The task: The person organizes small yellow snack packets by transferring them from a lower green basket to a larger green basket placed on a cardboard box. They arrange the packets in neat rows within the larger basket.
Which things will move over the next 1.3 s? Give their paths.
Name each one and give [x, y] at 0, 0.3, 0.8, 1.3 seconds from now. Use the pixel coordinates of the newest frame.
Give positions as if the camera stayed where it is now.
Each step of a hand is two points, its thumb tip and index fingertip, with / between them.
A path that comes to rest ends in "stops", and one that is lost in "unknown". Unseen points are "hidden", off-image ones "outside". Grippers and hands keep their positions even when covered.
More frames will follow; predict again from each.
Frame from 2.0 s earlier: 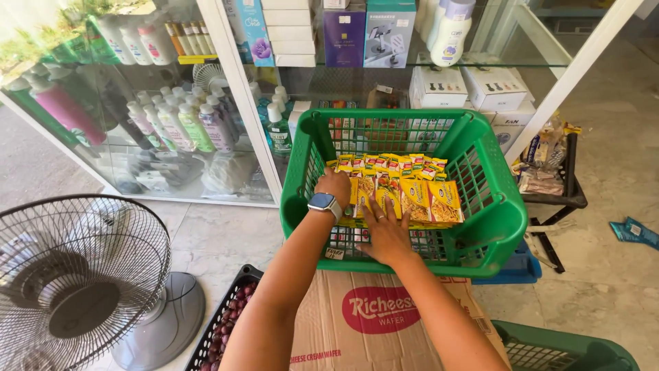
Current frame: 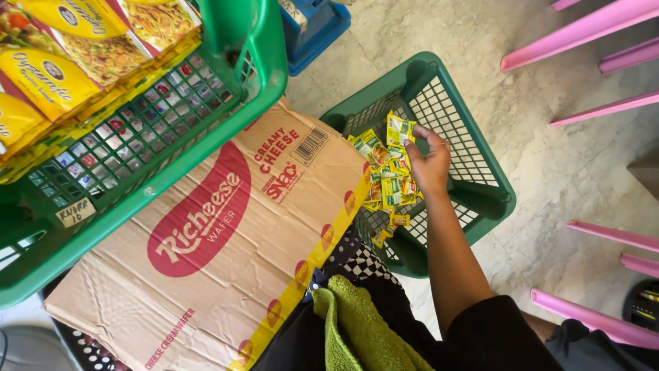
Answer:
right hand: [408, 143]/[416, 127] [403, 146]/[415, 126] [353, 188]/[354, 170] [372, 190]/[370, 179]

